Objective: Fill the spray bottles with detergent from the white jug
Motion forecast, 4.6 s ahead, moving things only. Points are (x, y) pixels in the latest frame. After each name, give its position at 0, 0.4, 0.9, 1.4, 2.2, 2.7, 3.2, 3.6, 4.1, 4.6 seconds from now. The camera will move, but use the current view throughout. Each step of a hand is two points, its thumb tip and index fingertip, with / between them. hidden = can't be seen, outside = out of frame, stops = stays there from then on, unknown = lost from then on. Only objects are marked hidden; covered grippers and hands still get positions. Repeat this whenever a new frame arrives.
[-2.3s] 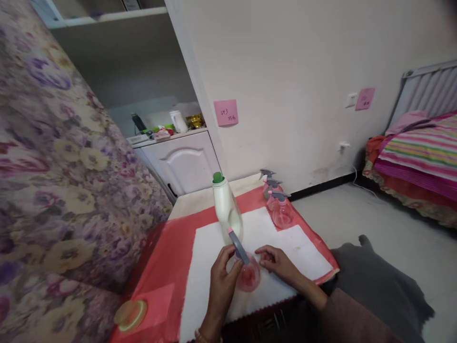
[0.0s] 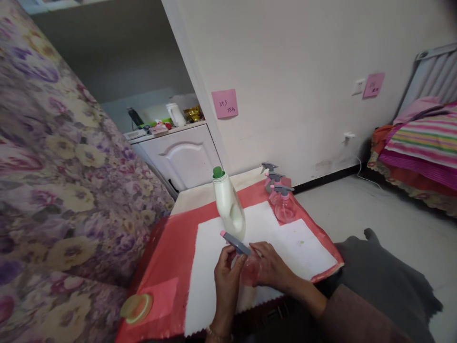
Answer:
left hand: (244, 254)/(239, 249) (242, 256)/(243, 244) (242, 255)/(244, 243) (245, 255)/(244, 243) (243, 254)/(243, 243) (241, 254)/(237, 241) (240, 253)/(237, 239) (240, 253)/(238, 239) (239, 249)/(236, 248) (243, 244)/(238, 251)
right hand: (253, 290)/(249, 246) (251, 283)/(247, 246) (251, 284)/(246, 246) (251, 285)/(246, 247) (251, 253)/(245, 246) (242, 258)/(237, 247) (242, 259)/(234, 248) (241, 261)/(233, 250) (242, 262)/(236, 252) (242, 261)/(240, 253)

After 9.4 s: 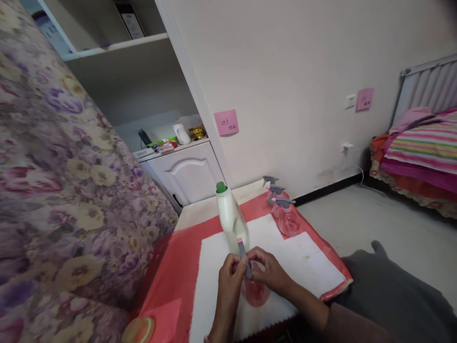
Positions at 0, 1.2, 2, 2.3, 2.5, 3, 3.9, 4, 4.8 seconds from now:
pink spray bottle with grey trigger head: (254, 286) (255, 286) (255, 285) (255, 286) (254, 286) (255, 285) (254, 281) (255, 281) (257, 275)
left hand: (247, 257)/(245, 269) (247, 257)/(244, 269) (247, 257)/(244, 268) (248, 258)/(244, 268) (247, 257)/(244, 269) (248, 257)/(244, 268) (242, 278)/(244, 266) (246, 282)/(244, 266) (252, 281)/(249, 260)
right hand: (246, 275)/(247, 265) (246, 275)/(245, 268) (245, 274)/(245, 268) (245, 275)/(246, 266) (246, 274)/(245, 267) (246, 274)/(245, 266) (261, 303)/(257, 263) (260, 304)/(257, 262) (262, 296)/(257, 257)

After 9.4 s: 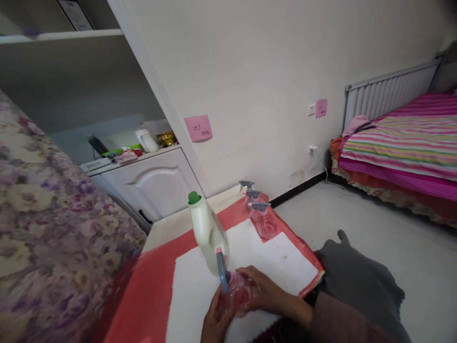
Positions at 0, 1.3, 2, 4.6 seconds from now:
pink spray bottle with grey trigger head: (237, 291) (236, 299) (274, 246) (254, 283)
left hand: (230, 306)/(225, 284) (225, 307)/(224, 289) (223, 306)/(224, 291) (256, 300)/(246, 267)
right hand: (244, 317)/(236, 273) (242, 322)/(237, 278) (279, 256)/(279, 234) (270, 301)/(260, 271)

